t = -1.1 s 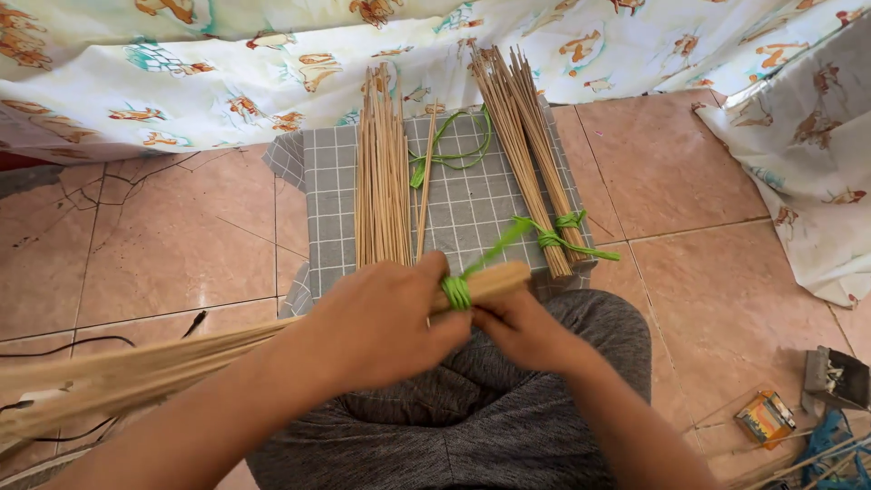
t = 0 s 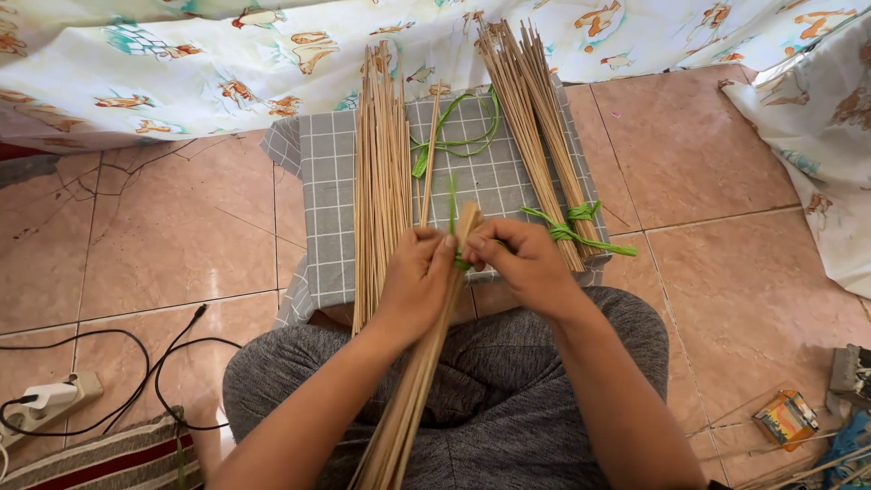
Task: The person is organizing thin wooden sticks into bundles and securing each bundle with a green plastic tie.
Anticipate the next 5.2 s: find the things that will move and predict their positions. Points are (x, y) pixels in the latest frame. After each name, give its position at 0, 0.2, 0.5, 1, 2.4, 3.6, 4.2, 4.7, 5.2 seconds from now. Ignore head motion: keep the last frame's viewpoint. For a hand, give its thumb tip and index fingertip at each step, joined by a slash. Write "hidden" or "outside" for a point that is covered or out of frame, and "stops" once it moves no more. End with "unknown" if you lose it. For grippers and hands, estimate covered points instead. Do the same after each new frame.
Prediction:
tied bundle of thin wooden sticks: (418, 367) (425, 356) (428, 352) (432, 348) (435, 348) (426, 342) (427, 340) (512, 313) (631, 147)
green plastic tie: (460, 259) (459, 251) (460, 248) (468, 248) (467, 254) (456, 258) (454, 253) (652, 163) (683, 304)
left hand: (453, 241)/(467, 255) (454, 231)/(457, 226) (451, 229)/(457, 224) (468, 236)/(469, 234) (462, 242)/(476, 252) (436, 217)/(450, 231) (425, 217)/(435, 228) (382, 201)/(396, 193) (349, 198)/(360, 192)
right hand: (468, 237)/(473, 261) (471, 225)/(470, 248) (493, 221)/(470, 232) (479, 232)/(477, 224) (462, 267)/(473, 232) (484, 273)/(474, 280) (503, 259)/(491, 234) (626, 215)/(617, 203) (673, 264)/(674, 235)

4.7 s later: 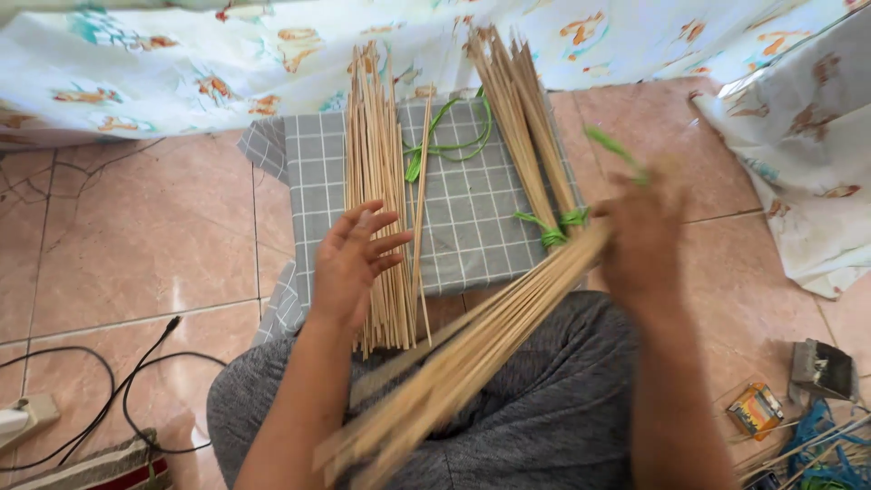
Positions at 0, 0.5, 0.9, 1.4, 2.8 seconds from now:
tied bundle of thin wooden sticks: (497, 324) (608, 158) (549, 114) (522, 145) (519, 143)
green plastic tie: (629, 174) (658, 309) hidden hidden (560, 225)
left hand: (363, 213)/(376, 204) (328, 210)/(339, 203) (343, 210)/(350, 206) (352, 218)/(336, 214) (396, 248)/(346, 223)
right hand: (604, 224)/(596, 213) (649, 271)/(648, 243) (565, 196)/(586, 179) (539, 213)/(573, 191) (411, 281)/(399, 265)

